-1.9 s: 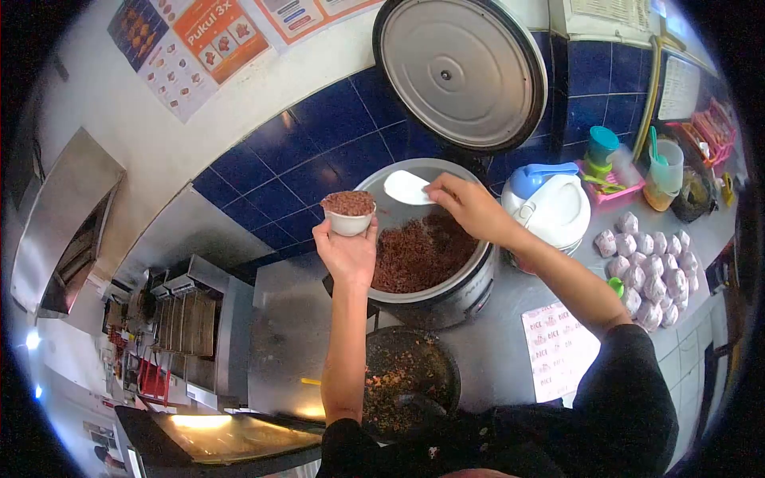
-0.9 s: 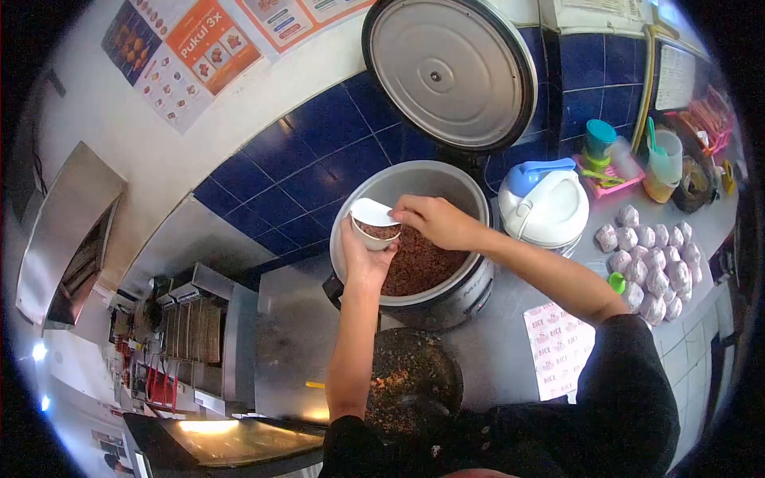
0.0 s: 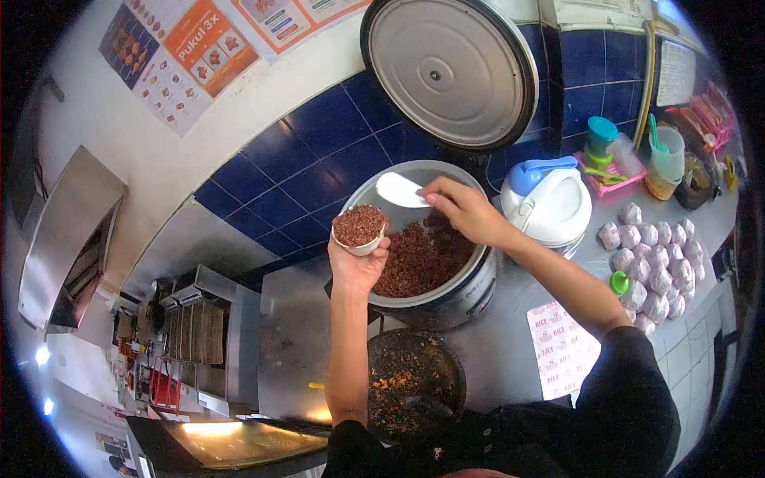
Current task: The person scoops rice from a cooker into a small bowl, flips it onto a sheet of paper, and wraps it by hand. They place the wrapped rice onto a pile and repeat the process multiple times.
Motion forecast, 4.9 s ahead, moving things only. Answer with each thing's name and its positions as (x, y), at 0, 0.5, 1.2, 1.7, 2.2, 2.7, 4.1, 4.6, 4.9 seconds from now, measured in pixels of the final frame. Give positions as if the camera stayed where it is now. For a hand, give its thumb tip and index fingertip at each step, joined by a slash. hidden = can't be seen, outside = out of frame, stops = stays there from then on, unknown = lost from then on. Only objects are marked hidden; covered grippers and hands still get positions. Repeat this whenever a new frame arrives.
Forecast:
small white bowl: (360, 234) (356, 234) (358, 234) (359, 235) (351, 232) (363, 239) (367, 243) (401, 345) (494, 384)
white rice paddle: (404, 191) (400, 210) (422, 201) (422, 203) (411, 218) (369, 227) (370, 229) (433, 259) (448, 268)
molded portion of red rice: (359, 225) (350, 225) (354, 225) (355, 225) (347, 225) (357, 239) (369, 248) (400, 342) (491, 381)
left hand: (339, 218)/(368, 210) (340, 220)/(365, 209) (338, 226)/(369, 215) (339, 227)/(365, 213) (327, 228)/(348, 211) (335, 232)/(353, 214) (338, 233)/(356, 217) (367, 342)/(394, 318) (462, 377)/(492, 361)
right hand: (431, 201)/(427, 197) (434, 216)/(429, 208) (440, 213)/(443, 204) (440, 214)/(443, 206) (427, 232)/(432, 226) (397, 230)/(393, 226) (398, 240)/(393, 236) (440, 244)/(428, 238) (435, 264)/(427, 259)

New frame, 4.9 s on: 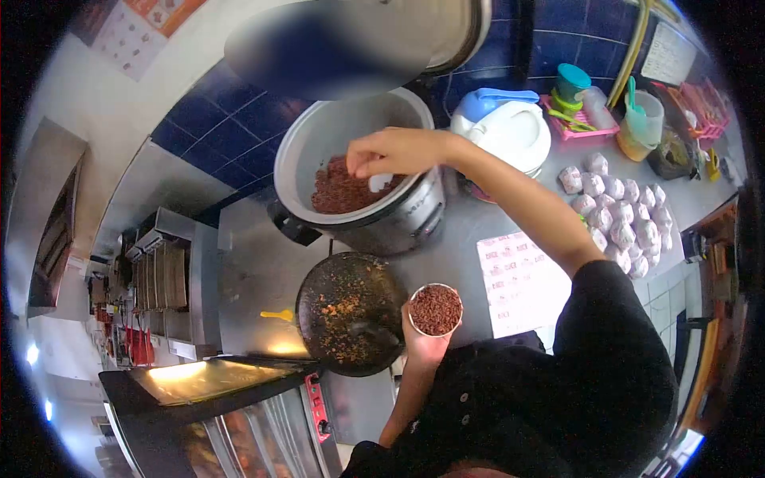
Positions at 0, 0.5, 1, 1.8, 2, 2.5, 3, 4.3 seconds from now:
small white bowl: (435, 311) (492, 285) (535, 281) (538, 278) (490, 290) (457, 303) stops
molded portion of red rice: (435, 310) (492, 284) (507, 285) (531, 287) stops
left hand: (402, 302)/(434, 287) (477, 275)/(493, 267) (548, 280)/(543, 268) (555, 284)/(536, 260) (513, 289)/(483, 272) (492, 321)/(462, 311) (534, 333)/(532, 316) (532, 331)/(530, 316)
right hand: (365, 176)/(359, 172) (678, 399)/(661, 391) (685, 347)/(669, 342) (694, 361)/(677, 359) (645, 321)/(632, 326) (572, 316)/(570, 298) (575, 316)/(570, 304) (576, 313)/(573, 306)

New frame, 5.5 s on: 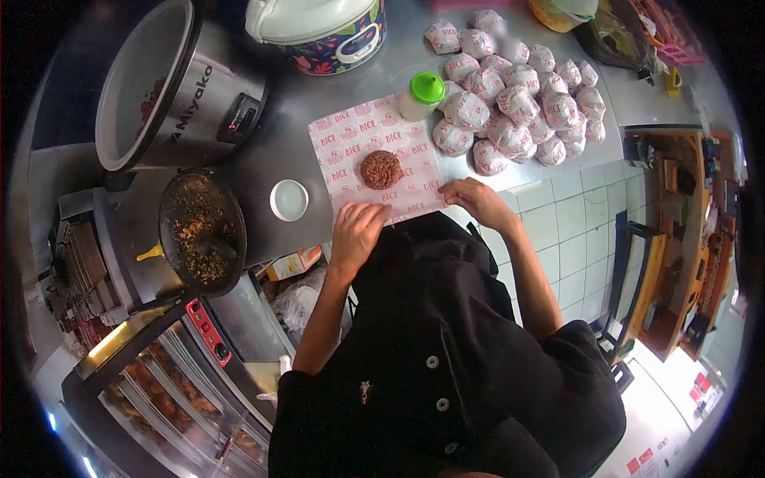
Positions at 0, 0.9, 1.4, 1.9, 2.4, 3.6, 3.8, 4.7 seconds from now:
molded portion of red rice: (381, 170) (381, 170) (385, 187) (386, 198) (384, 199) hidden hidden hidden
pink-printed rice wrapper: (379, 164) (380, 171) (382, 178) (382, 188) (382, 191) stops
left hand: (382, 220)/(387, 208) (385, 224)/(390, 210) (386, 235)/(390, 227) (389, 247)/(395, 236) (393, 247)/(396, 235) (379, 210)/(375, 199) (363, 207)/(357, 198) (364, 210)/(360, 205)
right hand: (451, 200)/(447, 195) (396, 243)/(391, 225) (401, 242)/(398, 230) (419, 249)/(415, 237) (368, 156)/(363, 126) (397, 202)/(400, 193) (398, 194)/(399, 189) (414, 195)/(408, 186)

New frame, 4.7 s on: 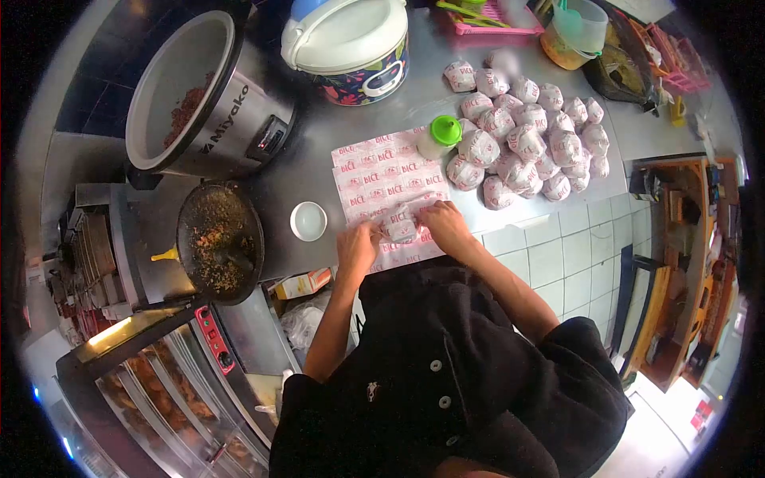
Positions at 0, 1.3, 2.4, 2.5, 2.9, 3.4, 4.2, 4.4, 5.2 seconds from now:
pink-printed rice wrapper: (399, 225) (408, 226) (606, 128) (588, 109) (580, 110) stops
squeeze bottle with green cap: (439, 136) (439, 136) (439, 136) (439, 136) (439, 136) (439, 136) (442, 121) (459, 117) (478, 128)
left hand: (379, 237)/(375, 231) (392, 238)/(399, 232) (424, 225)/(415, 212) (396, 227)/(385, 216) (429, 230)/(432, 219) (435, 205)/(421, 177) (405, 184)/(384, 150) (406, 183)/(383, 146) (404, 177)/(386, 151)
right hand: (426, 225)/(421, 217) (426, 232)/(422, 215) (598, 119)/(600, 121) (580, 110)/(581, 110) (577, 103)/(576, 109) (505, 115)/(516, 84) (433, 133)/(450, 102) (454, 128)/(473, 97) (478, 141)/(499, 109)

